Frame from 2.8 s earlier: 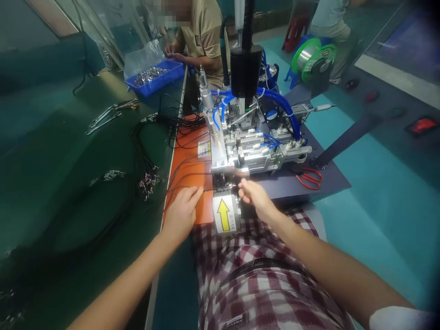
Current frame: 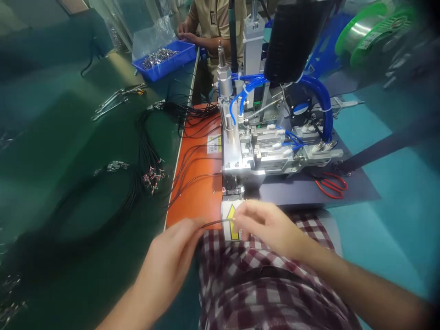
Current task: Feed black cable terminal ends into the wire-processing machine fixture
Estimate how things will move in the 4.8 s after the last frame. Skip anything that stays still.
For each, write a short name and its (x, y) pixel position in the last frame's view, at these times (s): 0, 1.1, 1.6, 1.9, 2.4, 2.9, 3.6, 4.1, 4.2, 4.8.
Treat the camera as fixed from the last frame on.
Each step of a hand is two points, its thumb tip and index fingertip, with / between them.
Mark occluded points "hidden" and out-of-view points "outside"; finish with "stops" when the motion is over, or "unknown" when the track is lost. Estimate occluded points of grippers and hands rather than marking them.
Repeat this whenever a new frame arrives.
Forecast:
black cable with stripped wire ends: (212, 223) (232, 206) (233, 205) (232, 205) (237, 205) (236, 198) (232, 198) (234, 197) (234, 197) (235, 200)
left hand: (199, 235)/(209, 227) (239, 207)/(237, 209) (241, 207)/(242, 206) (240, 208)/(241, 205) (241, 204)/(240, 208) (240, 195)/(238, 200) (238, 193)/(232, 200) (240, 195)/(234, 201) (240, 195)/(235, 201) (240, 205)/(241, 206)
right hand: (240, 212)/(240, 223) (248, 204)/(239, 202) (245, 207)/(241, 199) (248, 206)/(240, 202) (245, 206)/(246, 211) (243, 200)/(245, 206) (239, 201)/(240, 206) (241, 195)/(241, 200) (242, 195)/(242, 201) (245, 196)/(243, 201)

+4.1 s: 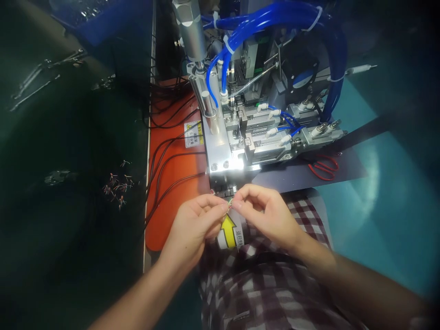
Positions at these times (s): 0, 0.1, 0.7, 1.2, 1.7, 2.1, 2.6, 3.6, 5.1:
left hand: (233, 205)/(226, 212) (232, 205)/(227, 211) (235, 217)/(235, 217) (238, 215)/(235, 216) (226, 204)/(226, 214) (227, 206)/(224, 218) (225, 202)/(219, 215) (230, 208)/(225, 216) (233, 211)/(229, 218)
right hand: (234, 204)/(234, 210) (235, 203)/(235, 210) (240, 206)/(237, 212) (237, 209)/(241, 214) (234, 211)/(237, 217) (237, 194)/(231, 197) (229, 207)/(232, 208) (233, 206)/(235, 208) (239, 211)/(238, 214)

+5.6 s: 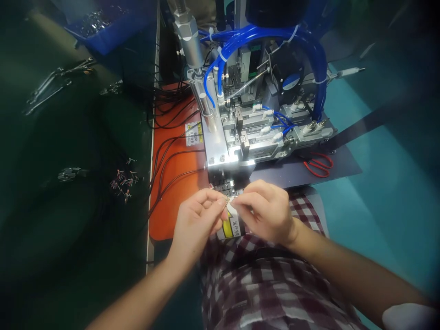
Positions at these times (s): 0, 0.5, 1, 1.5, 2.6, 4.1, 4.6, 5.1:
black cable with stripped wire ends: (225, 202) (225, 198) (225, 202) (226, 202) (226, 201) (227, 201) (229, 197) (229, 183)
left hand: (227, 199)/(224, 207) (225, 198)/(222, 207) (227, 199)/(224, 209) (228, 199)/(226, 208) (229, 201)/(226, 210) (229, 198)/(225, 206) (233, 196)/(229, 204) (221, 191)/(230, 187)
right hand: (238, 201)/(236, 205) (239, 195)/(237, 195) (236, 197)/(234, 200) (237, 197)/(236, 202) (237, 201)/(237, 206) (232, 195)/(237, 203) (234, 194)/(242, 203) (234, 177)/(243, 189)

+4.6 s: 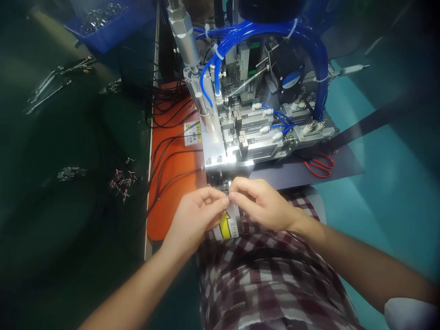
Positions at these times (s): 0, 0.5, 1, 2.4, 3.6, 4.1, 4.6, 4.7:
black cable with stripped wire ends: (226, 199) (227, 184) stops
left hand: (230, 198)/(226, 206) (219, 192)/(228, 188) (217, 191)/(227, 184) stops
right hand: (232, 196)/(239, 205) (232, 178)/(241, 190) (231, 177)/(239, 189) (236, 182)/(235, 189) (239, 180)/(237, 187) (234, 187)/(236, 189) (234, 182)/(238, 189) (236, 179)/(238, 186)

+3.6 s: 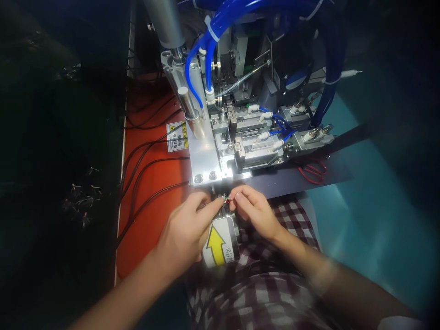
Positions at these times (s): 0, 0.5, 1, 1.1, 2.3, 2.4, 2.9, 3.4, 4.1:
right hand: (235, 195)/(232, 203) (230, 205)/(232, 206) (229, 199)/(234, 206) (232, 195)/(233, 202) (230, 201)/(233, 203) (230, 200)/(233, 204) (231, 200)/(232, 204) (230, 198)/(231, 201) (229, 196)/(231, 202)

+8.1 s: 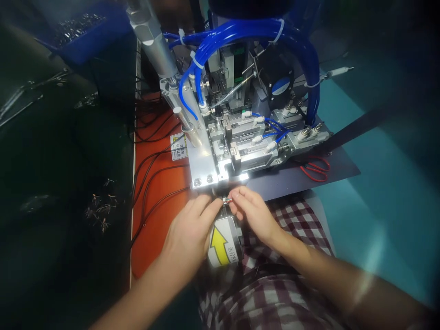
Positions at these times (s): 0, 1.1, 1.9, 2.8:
left hand: (208, 214)/(221, 204) (196, 218)/(211, 206) (207, 214)/(222, 203) (206, 212)/(221, 204)

